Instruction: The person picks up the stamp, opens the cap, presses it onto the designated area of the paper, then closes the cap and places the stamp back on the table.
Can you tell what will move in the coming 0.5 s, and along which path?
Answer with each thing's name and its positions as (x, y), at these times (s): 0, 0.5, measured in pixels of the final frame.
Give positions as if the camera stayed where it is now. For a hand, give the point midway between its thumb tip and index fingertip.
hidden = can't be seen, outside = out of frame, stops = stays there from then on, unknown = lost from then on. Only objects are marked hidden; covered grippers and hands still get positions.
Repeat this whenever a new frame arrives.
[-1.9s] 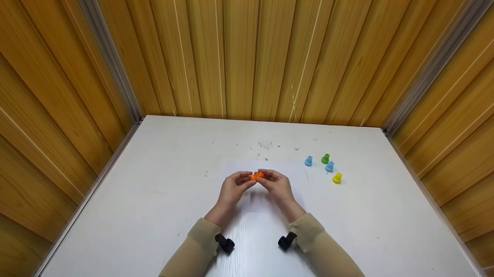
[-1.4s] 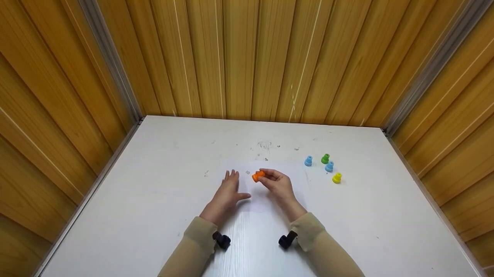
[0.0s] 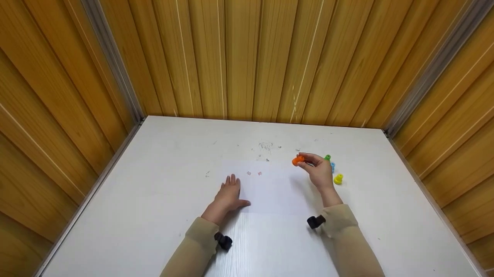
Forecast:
orange stamp: (298, 160) (313, 167)
right hand: (303, 160) (318, 168)

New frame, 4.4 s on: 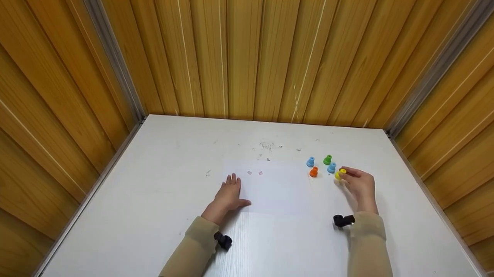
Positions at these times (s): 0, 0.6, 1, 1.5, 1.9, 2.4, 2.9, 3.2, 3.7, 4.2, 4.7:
yellow stamp: (340, 174) (338, 166) (328, 165) (304, 165) (288, 170) (269, 178) (264, 179) (265, 179) (267, 177) (277, 166) (276, 161)
yellow stamp cap: hidden hidden hidden hidden hidden hidden (259, 181) (259, 181) (257, 180) (246, 173) (242, 172)
right hand: (345, 174) (343, 166) (334, 164) (309, 165) (293, 169) (275, 177) (270, 180) (270, 180) (272, 178) (283, 166) (280, 162)

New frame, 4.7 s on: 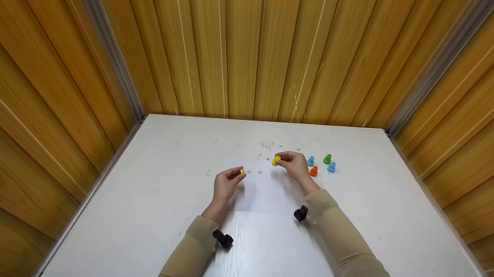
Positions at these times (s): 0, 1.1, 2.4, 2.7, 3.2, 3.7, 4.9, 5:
yellow stamp: (276, 160) (271, 169) (270, 169) (270, 170) (270, 169) (271, 169) (278, 151) (280, 153)
right hand: (280, 161) (274, 171) (273, 172) (274, 173) (273, 172) (274, 173) (281, 155) (284, 155)

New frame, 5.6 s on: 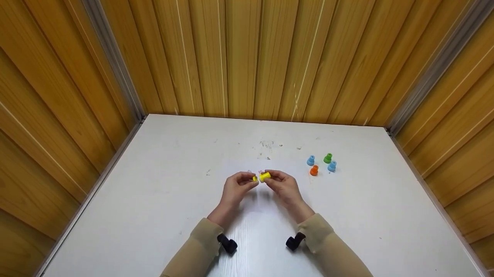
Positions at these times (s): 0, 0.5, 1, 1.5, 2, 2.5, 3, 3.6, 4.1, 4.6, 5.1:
yellow stamp: (266, 176) (263, 179) (263, 179) (264, 179) (268, 176) (304, 161) (317, 170) (318, 181) stops
left hand: (260, 181) (262, 183) (263, 182) (257, 182) (251, 190) unknown
right hand: (269, 177) (267, 180) (267, 181) (269, 180) (273, 176) (308, 161) (321, 170) (322, 182) (321, 183) (321, 182) (338, 166)

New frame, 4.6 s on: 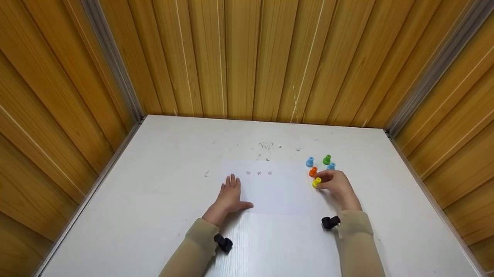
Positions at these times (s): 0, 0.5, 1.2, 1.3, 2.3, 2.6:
light blue stamp: (331, 166) (331, 166) (331, 166) (331, 166) (335, 162) (323, 153)
right hand: (320, 184) (336, 167) (340, 163) (339, 163) (339, 161) (329, 152)

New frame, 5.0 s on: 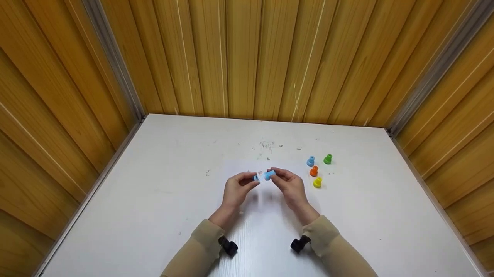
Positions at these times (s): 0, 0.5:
light blue stamp: (269, 175) (286, 162)
light blue stamp cap: (255, 178) (246, 173)
left hand: (262, 181) (252, 176)
right hand: (275, 175) (290, 162)

